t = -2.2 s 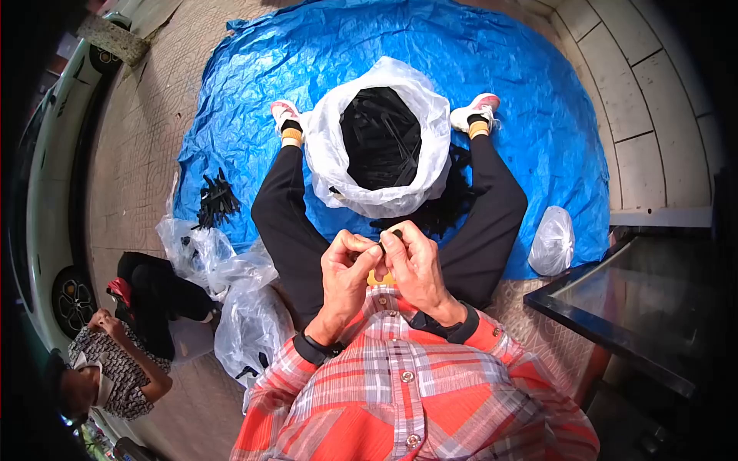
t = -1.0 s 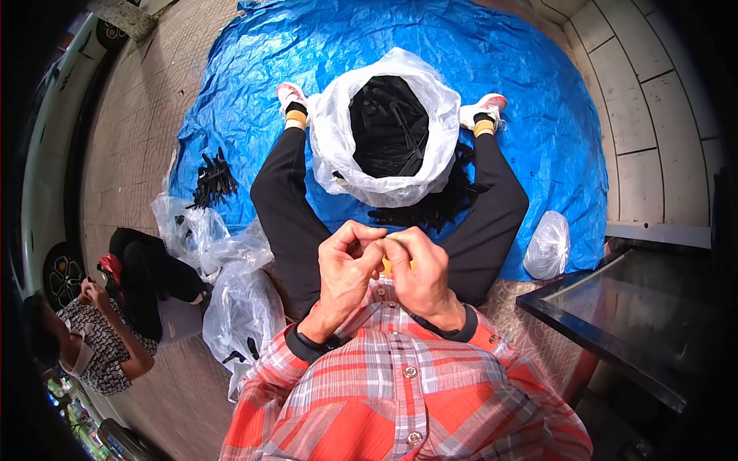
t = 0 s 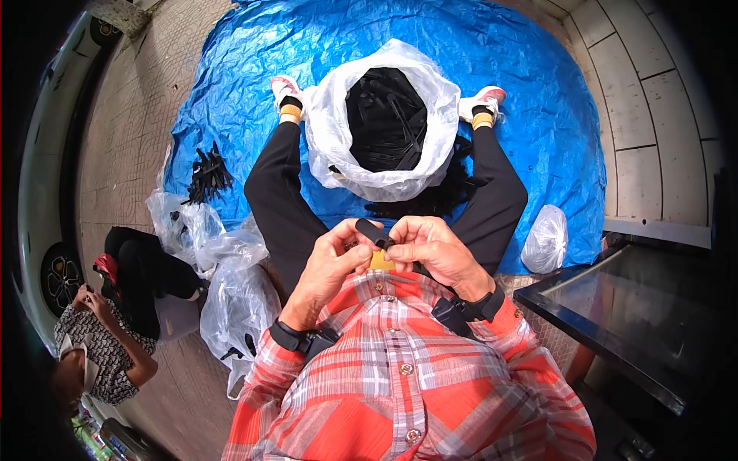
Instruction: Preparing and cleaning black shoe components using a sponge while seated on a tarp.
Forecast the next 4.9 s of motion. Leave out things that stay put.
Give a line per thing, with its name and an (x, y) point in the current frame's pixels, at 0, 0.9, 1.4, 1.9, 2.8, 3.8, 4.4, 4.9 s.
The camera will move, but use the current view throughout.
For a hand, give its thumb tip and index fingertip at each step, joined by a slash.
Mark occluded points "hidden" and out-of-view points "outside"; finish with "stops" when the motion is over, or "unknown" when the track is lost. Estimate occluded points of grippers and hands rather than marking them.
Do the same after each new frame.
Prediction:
short black strap: hidden hidden hidden hidden hidden (392, 190) (378, 238) (359, 233)
small metal buckle: hidden hidden hidden hidden hidden (357, 211) (361, 230) (370, 238)
left hand: (372, 247)/(378, 232) (390, 253)/(387, 235) (394, 259)/(393, 237) (380, 228)/(379, 237) (355, 232)/(363, 231) (349, 211)/(354, 200) (351, 230)/(357, 215) (355, 239)/(360, 223)
right hand: (394, 250)/(391, 245) (399, 236)/(399, 234) (390, 240)/(392, 247) (389, 226)/(401, 237) (435, 153)/(442, 140) (407, 208)/(398, 189) (392, 238)/(380, 232) (381, 236)/(369, 233)

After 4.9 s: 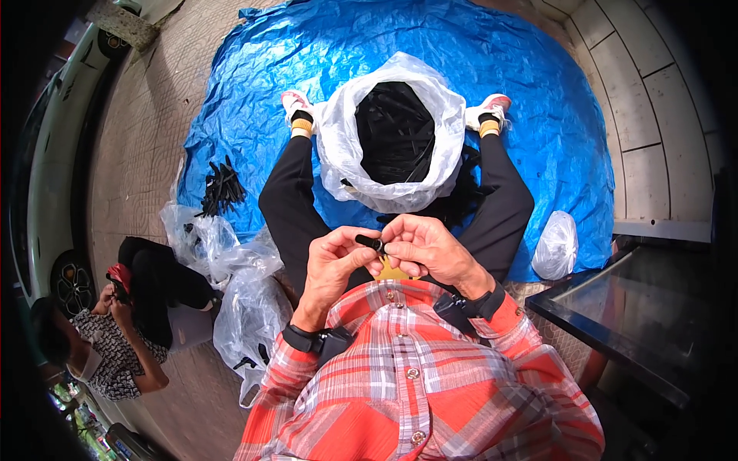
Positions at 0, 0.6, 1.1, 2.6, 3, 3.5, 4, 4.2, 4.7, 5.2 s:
short black strap: (371, 242) (365, 268) (381, 237) (396, 236) (395, 243) (399, 242) (379, 249) (390, 241) (392, 233) (377, 244)
small metal buckle: (382, 247) (381, 267) hidden (389, 244) (389, 243) (389, 242) (389, 241) (395, 241) (408, 240) hidden
left hand: (368, 248)/(372, 232) (378, 274)/(375, 256) (385, 246)/(376, 235) (378, 241)/(385, 238) (382, 247)/(385, 243) (389, 248)/(389, 244) (385, 248)/(386, 228) (384, 251)/(386, 236) (391, 262)/(381, 220) (395, 257)/(395, 243)
right hand: (393, 245)/(381, 242) (388, 265)/(388, 270) (380, 241)/(386, 231) (395, 226)/(393, 241) (401, 227)/(396, 241) (405, 230)/(401, 241) (400, 252)/(408, 234) (398, 250)/(412, 240) (414, 239)/(411, 252) (400, 245)/(394, 243)

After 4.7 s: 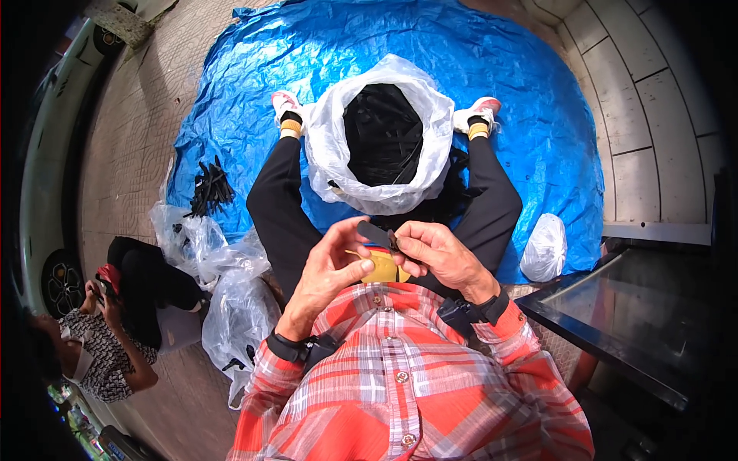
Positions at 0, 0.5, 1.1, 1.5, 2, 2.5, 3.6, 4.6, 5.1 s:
short black strap: (377, 235) (362, 246) (371, 254) (372, 264) (374, 246) (376, 252) hidden hidden hidden
small metal buckle: (393, 242) hidden hidden hidden hidden (385, 258) hidden hidden hidden
left hand: (376, 264)/(367, 222) (381, 258)/(380, 245) (388, 265)/(387, 249) (387, 277)/(388, 260) (387, 271)/(383, 245) (374, 242)/(380, 249) (229, 272)/(235, 273) (278, 259)/(277, 260) (263, 253)/(262, 250)
right hand: (399, 240)/(396, 254) (385, 246)/(380, 244) (397, 256)/(396, 247) (392, 271)/(387, 257) (383, 252)/(390, 258) (393, 259)/(394, 264) (415, 152)/(411, 140) (392, 143)/(389, 136) (400, 149)/(401, 133)

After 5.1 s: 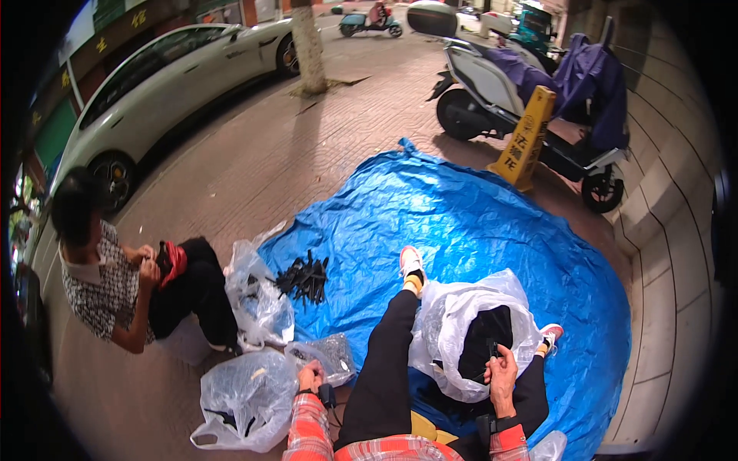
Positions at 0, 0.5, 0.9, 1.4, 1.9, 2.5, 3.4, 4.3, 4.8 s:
short black strap: (494, 350) (489, 387) (486, 401) (454, 423) (447, 420) (448, 422) (471, 412) (471, 422) (472, 424)
handful of small metal buckles: hidden hidden (455, 401) (438, 411) (429, 416) (435, 421) (442, 418) (445, 420) (447, 422)
left hand: (316, 363)/(315, 360) (309, 370)/(311, 363) (449, 400)/(458, 393) (443, 416)/(449, 404) (448, 427)/(453, 418) (455, 429)/(457, 419) (462, 419)/(462, 411) (462, 420)/(466, 418) (465, 424)/(466, 421)
right hand: (492, 359)/(497, 347) (486, 397)/(493, 380) (485, 411)/(485, 402) (459, 431)/(455, 425) (458, 429)/(452, 425) (467, 426)/(462, 430) (474, 406)/(467, 412) (482, 415)/(472, 422) (485, 416)/(474, 424)

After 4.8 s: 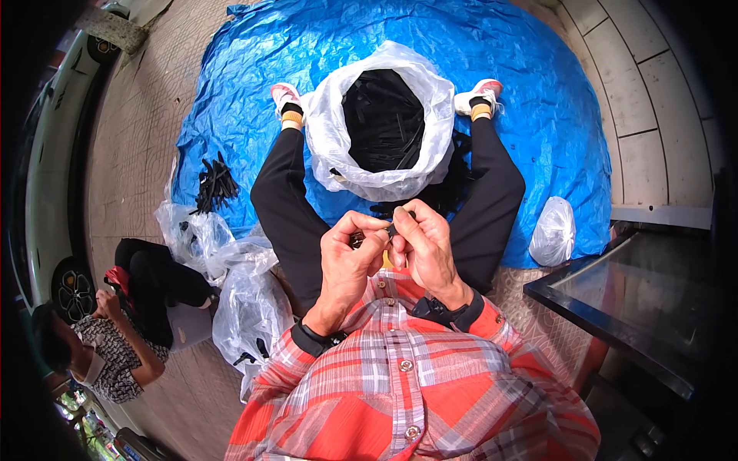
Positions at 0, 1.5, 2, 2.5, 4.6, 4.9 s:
short black strap: (392, 228) (364, 230) (368, 236) (373, 245) hidden hidden
left hand: (384, 233)/(383, 227) (384, 245)/(382, 226) (384, 246)/(381, 231) (391, 260)/(385, 241) (358, 236)/(366, 233) (348, 233)/(355, 224)
right hand: (401, 211)/(397, 227) (388, 235)/(382, 242) (396, 226)/(391, 233) (398, 247)/(402, 243) (412, 127)/(410, 115) (396, 114)/(390, 107)

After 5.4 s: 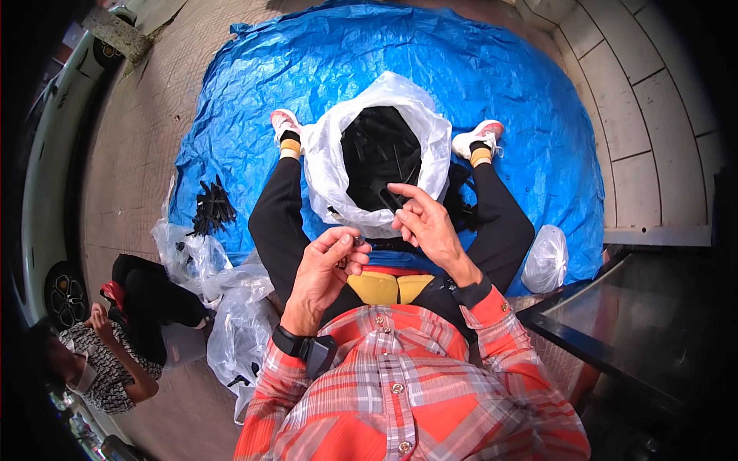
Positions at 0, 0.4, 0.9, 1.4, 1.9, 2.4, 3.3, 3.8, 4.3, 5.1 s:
short black strap: (391, 202) (388, 257) (380, 274) (371, 283) (371, 259) (384, 242) (385, 253) (386, 263) (389, 270) (393, 279)
handful of small metal buckles: (356, 242) (351, 263) (344, 270) (349, 291) hidden hidden hidden (352, 276) (351, 283) hidden
left hand: (347, 237)/(355, 230) (358, 265)/(362, 248) (362, 272)/(369, 258) (378, 292)/(381, 278) (377, 264)/(375, 255) (380, 254)/(378, 248) (372, 263)/(372, 258) (374, 268)/(378, 263) (377, 274)/(377, 270) (378, 284)/(383, 265)
right hand: (402, 212)/(392, 187) (403, 269)/(393, 251) (392, 281)/(382, 271) (392, 286)/(392, 291) (382, 265)/(387, 255) (393, 232)/(393, 247) (382, 249)/(387, 258) (391, 251)/(387, 265) (380, 270)/(387, 274) (397, 278)/(400, 286)

